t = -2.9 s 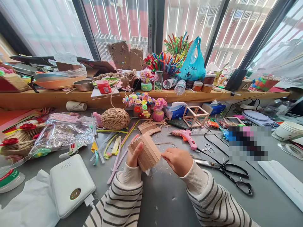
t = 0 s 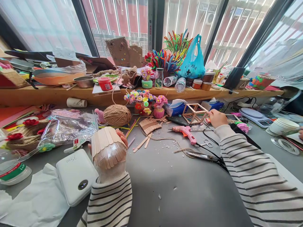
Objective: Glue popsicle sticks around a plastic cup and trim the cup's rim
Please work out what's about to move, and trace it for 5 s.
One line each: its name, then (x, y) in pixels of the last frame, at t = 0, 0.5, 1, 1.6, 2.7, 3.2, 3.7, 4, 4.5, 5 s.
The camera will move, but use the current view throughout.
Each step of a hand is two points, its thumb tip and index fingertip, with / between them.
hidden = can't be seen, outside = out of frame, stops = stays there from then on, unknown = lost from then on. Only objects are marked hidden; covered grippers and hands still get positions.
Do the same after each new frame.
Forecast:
plastic cup covered with popsicle sticks: (118, 146) (127, 144) (133, 142) (133, 140) (132, 138) (133, 138) (134, 139) (134, 139) (126, 132) (125, 132)
small silver scissors: (206, 144) (206, 144) (206, 144) (210, 144) (210, 145) (210, 145) hidden hidden hidden (216, 139)
right hand: (208, 112)/(207, 114) (173, 123)/(176, 129) (213, 144)/(207, 141) (216, 145)/(211, 143) (216, 144)/(210, 143) (216, 143)/(212, 145) (219, 145)/(219, 147) (219, 145)/(221, 146) (218, 147)/(220, 147) (217, 139)/(220, 141)

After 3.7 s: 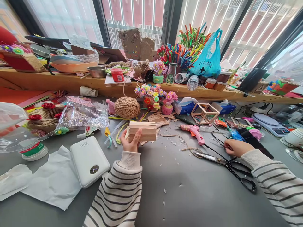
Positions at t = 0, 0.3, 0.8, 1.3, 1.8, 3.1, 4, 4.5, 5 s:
plastic cup covered with popsicle sticks: (143, 132) (143, 132) (135, 124) (135, 124) (108, 116) (103, 109) (108, 116) (89, 109) (61, 104)
small silver scissors: hidden hidden hidden (228, 142) (230, 146) (206, 137) stops
left hand: (140, 128)/(128, 128) (139, 129)/(128, 128) (124, 129)/(136, 125) (124, 130)/(139, 125) (99, 125)/(124, 117) (96, 114)/(122, 112) (103, 112)/(137, 115) (97, 121)/(127, 109) (49, 124)/(86, 101)
right hand: (228, 148)/(228, 151) (228, 148)/(229, 150) (226, 150)/(229, 150) (226, 142)/(229, 144) (229, 149)/(232, 151) (203, 139)/(203, 145) (197, 142)/(203, 149) (199, 142)/(203, 149) (200, 141)/(203, 150)

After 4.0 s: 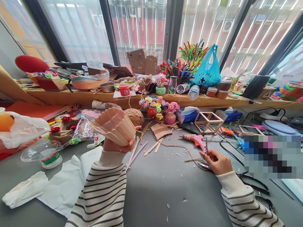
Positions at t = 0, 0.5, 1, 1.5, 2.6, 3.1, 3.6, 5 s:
plastic cup covered with popsicle sticks: (115, 127) (100, 122) (79, 118) hidden (138, 136) (142, 138) stops
small silver scissors: (207, 148) (208, 147) (208, 148) (187, 140) (165, 157) (160, 161) (162, 161) (162, 158)
left hand: (111, 123)/(141, 125) (105, 132)/(131, 120) (68, 136)/(98, 114) unknown
right hand: (200, 152)/(208, 160) (202, 152)/(208, 160) (203, 151)/(208, 160) (181, 143)/(181, 143) (160, 159)/(163, 170) (160, 165)/(153, 182) (156, 164)/(157, 181) (158, 161)/(159, 178)

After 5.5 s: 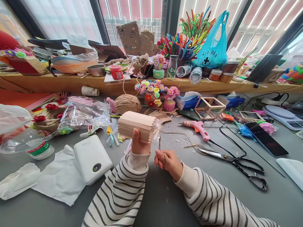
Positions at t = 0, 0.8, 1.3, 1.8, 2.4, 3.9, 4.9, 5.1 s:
plastic cup covered with popsicle sticks: (139, 127) (140, 127) (142, 128) (141, 128) (143, 128) (151, 121) (148, 127) (147, 127)
small silver scissors: (160, 147) (162, 147) (163, 146) (163, 145) (165, 143) (170, 138) (166, 142) (166, 141)
left hand: (134, 129)/(138, 120) (134, 128)/(139, 119) (132, 127)/(143, 118) (130, 126)/(142, 119) (135, 126)/(145, 119) (136, 129)/(152, 119) (140, 135)/(139, 121) (140, 135)/(139, 121)
right hand: (156, 150)/(155, 166) (156, 150)/(160, 165) (154, 151)/(166, 162) (156, 148)/(169, 160) (158, 147)/(171, 157) (163, 142)/(170, 155) (164, 145)/(162, 161) (162, 145)/(162, 162)

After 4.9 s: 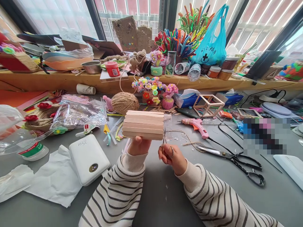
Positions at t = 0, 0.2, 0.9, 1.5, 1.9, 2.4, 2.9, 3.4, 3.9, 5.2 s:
plastic cup covered with popsicle sticks: (146, 125) (145, 125) (147, 126) (146, 127) (145, 127) (146, 126) (145, 125) (148, 124) (149, 127) (149, 130)
small silver scissors: (165, 140) (165, 140) (167, 139) (167, 140) (167, 140) (169, 140) stops
left hand: (137, 134)/(136, 119) (137, 133)/(137, 120) (138, 134)/(140, 118) (135, 132)/(140, 119) (133, 131)/(142, 119) (135, 130)/(144, 117) (134, 131)/(138, 116) (139, 129)/(140, 117) (126, 122)/(140, 116) (129, 124)/(140, 121)
right hand: (163, 144)/(160, 160) (160, 144)/(161, 160) (161, 143)/(163, 157) (158, 145)/(167, 156) (161, 145)/(167, 157) (163, 144)/(170, 155) (161, 144)/(172, 156) (162, 142)/(172, 154) (161, 143)/(171, 155) (163, 142)/(175, 153)

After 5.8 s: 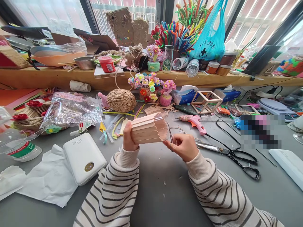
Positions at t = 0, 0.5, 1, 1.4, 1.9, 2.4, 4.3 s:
left hand: (128, 120)/(140, 119) (130, 118)/(142, 120) (131, 119)/(143, 119) (135, 120)/(148, 121) (133, 122)/(144, 116) (149, 138)/(137, 116) (140, 135)/(140, 119)

